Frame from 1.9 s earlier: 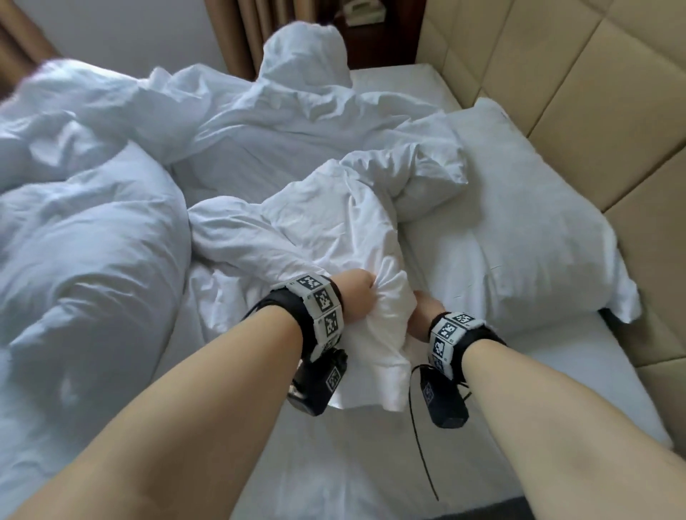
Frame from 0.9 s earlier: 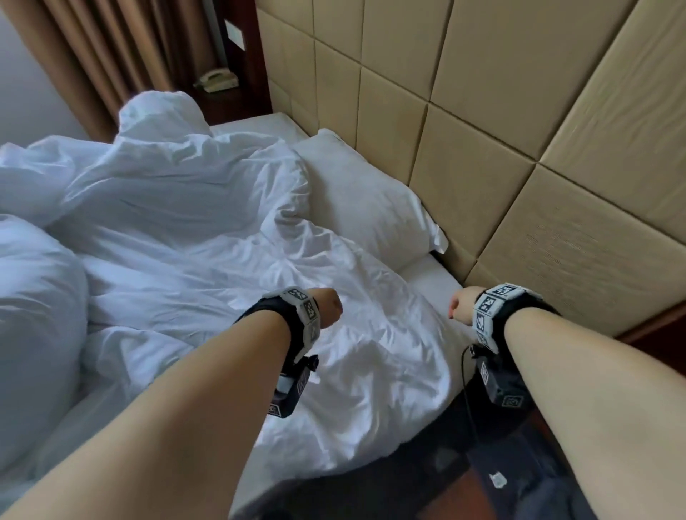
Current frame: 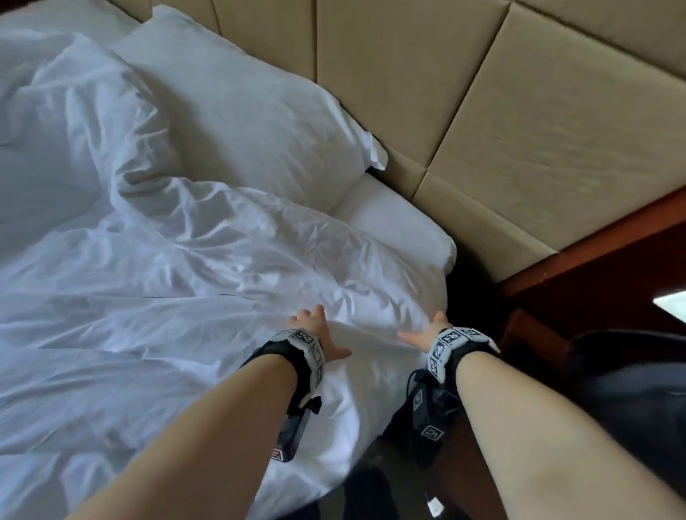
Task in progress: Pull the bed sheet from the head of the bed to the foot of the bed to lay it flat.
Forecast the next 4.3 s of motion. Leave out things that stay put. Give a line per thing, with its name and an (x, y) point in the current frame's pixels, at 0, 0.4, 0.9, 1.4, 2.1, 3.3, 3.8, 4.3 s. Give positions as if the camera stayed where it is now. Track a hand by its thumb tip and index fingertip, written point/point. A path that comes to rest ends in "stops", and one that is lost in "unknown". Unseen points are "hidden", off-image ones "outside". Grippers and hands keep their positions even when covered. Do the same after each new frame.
white duvet (bed sheet): (139, 284) (243, 291) (291, 270) (144, 293) (139, 399) (197, 390) (285, 349) (266, 364)
left hand: (348, 350)/(317, 310) (354, 341)/(351, 340) (417, 313)/(405, 304) (299, 349)/(279, 337) (183, 503)/(179, 470) (364, 486)/(361, 446) (387, 379)/(389, 406) (376, 431)/(378, 445)
right hand: (401, 335)/(446, 313) (404, 323)/(414, 335) (474, 297)/(483, 299) (372, 307)/(373, 296) (286, 436)/(274, 419) (444, 404)/(451, 376) unknown

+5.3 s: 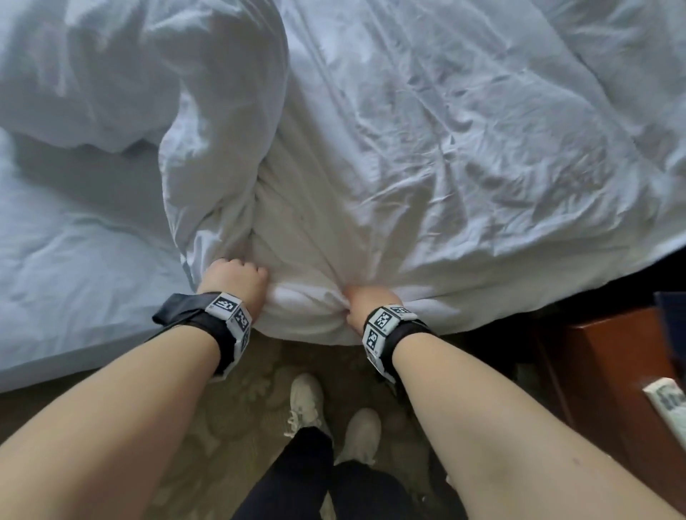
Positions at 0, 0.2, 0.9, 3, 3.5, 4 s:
white duvet (bed sheet): (354, 139) (350, 158) (254, 13) hidden hidden hidden
left hand: (253, 288)/(261, 272) (266, 351)/(263, 350) (51, 318)/(65, 297) unknown
right hand: (353, 306)/(345, 293) (371, 335)/(365, 335) (273, 243)/(274, 220) unknown

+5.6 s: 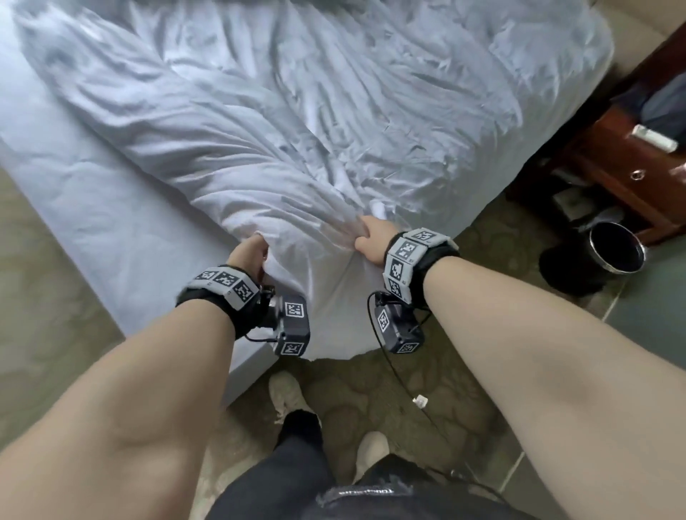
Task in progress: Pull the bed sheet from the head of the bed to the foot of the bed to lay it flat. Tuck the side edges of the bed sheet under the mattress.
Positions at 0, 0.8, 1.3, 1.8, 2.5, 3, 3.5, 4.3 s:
white duvet (bed sheet): (332, 107) (213, 185) (206, 192) (282, 219) (282, 219) (282, 219) (227, 395) (286, 391)
left hand: (265, 250)/(275, 249) (121, 392)/(109, 387) (220, 469)/(227, 432) (117, 491)/(97, 441) outside/(125, 498) (216, 458)/(162, 433) (229, 499)/(218, 496) (296, 505)/(301, 475)
right hand: (356, 239)/(355, 229) (216, 390)/(219, 379) (249, 430)/(249, 419) (286, 441)/(288, 399) (328, 475)/(329, 437) (269, 433)/(296, 415) (278, 443)/(268, 450) (344, 472)/(327, 483)

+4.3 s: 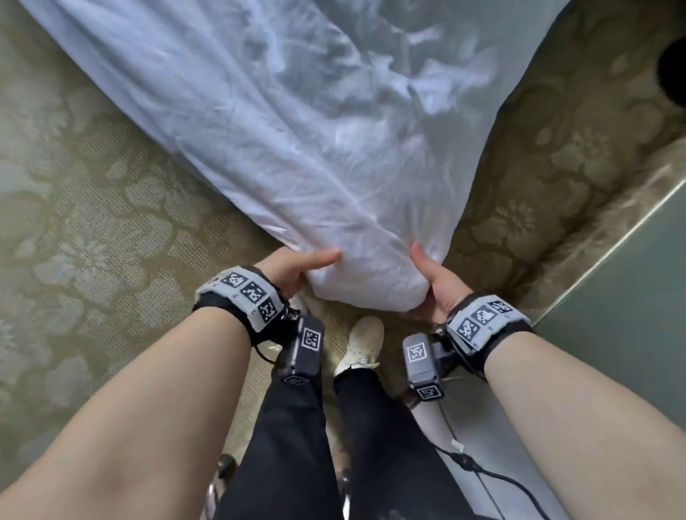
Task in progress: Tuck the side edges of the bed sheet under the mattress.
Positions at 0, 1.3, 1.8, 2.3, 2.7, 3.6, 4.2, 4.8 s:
white duvet (bed sheet): (332, 102) outside outside outside outside outside outside outside
left hand: (353, 252)/(352, 246) (201, 152)/(140, 102) unknown
right hand: (411, 239)/(383, 260) (358, 135)/(418, 77) unknown

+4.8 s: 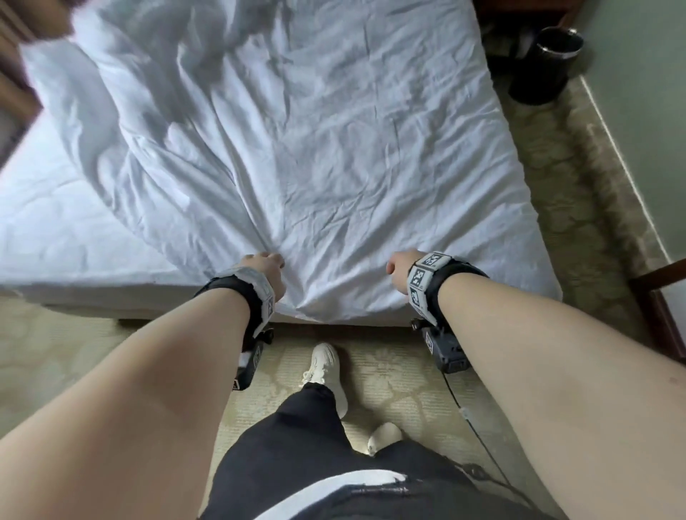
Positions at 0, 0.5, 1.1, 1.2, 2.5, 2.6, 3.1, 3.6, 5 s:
white duvet (bed sheet): (316, 123) (316, 123) (303, 180) (308, 191) (299, 128) (299, 128) (299, 128) (8, 80) outside
left hand: (271, 278)/(281, 261) (176, 230)/(188, 211) (148, 224)/(180, 196) (153, 222)/(180, 204) (7, 247)/(21, 245) outside/(11, 231) (25, 188)/(16, 174) (41, 184)/(56, 166) outside
right hand: (400, 276)/(393, 275) (289, 220)/(292, 216) (191, 257)/(212, 216) (204, 249)/(216, 221) (121, 254)/(139, 245) (109, 238)/(126, 232) (65, 185)/(90, 167) (113, 196)/(130, 177) outside

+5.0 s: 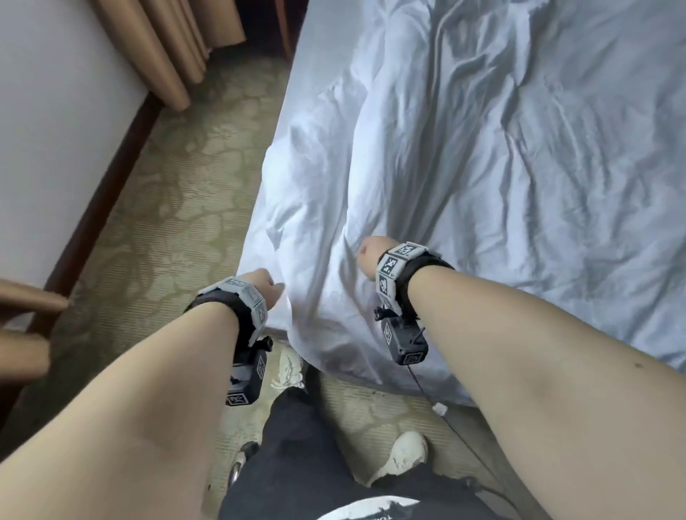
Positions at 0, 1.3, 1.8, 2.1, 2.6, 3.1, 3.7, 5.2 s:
white duvet (bed sheet): (482, 161) (440, 124) (393, 148) (358, 166) (358, 166) (358, 166) (358, 166) (311, 140)
left hand: (277, 284)/(265, 296) (224, 167)/(225, 176) unknown
right hand: (363, 255)/(363, 257) (333, 183)/(335, 190) (259, 240)/(286, 220) (291, 252)/(308, 234) (346, 314)/(348, 306) (360, 269)/(364, 267) (249, 203)/(259, 206) (221, 218)/(254, 230)

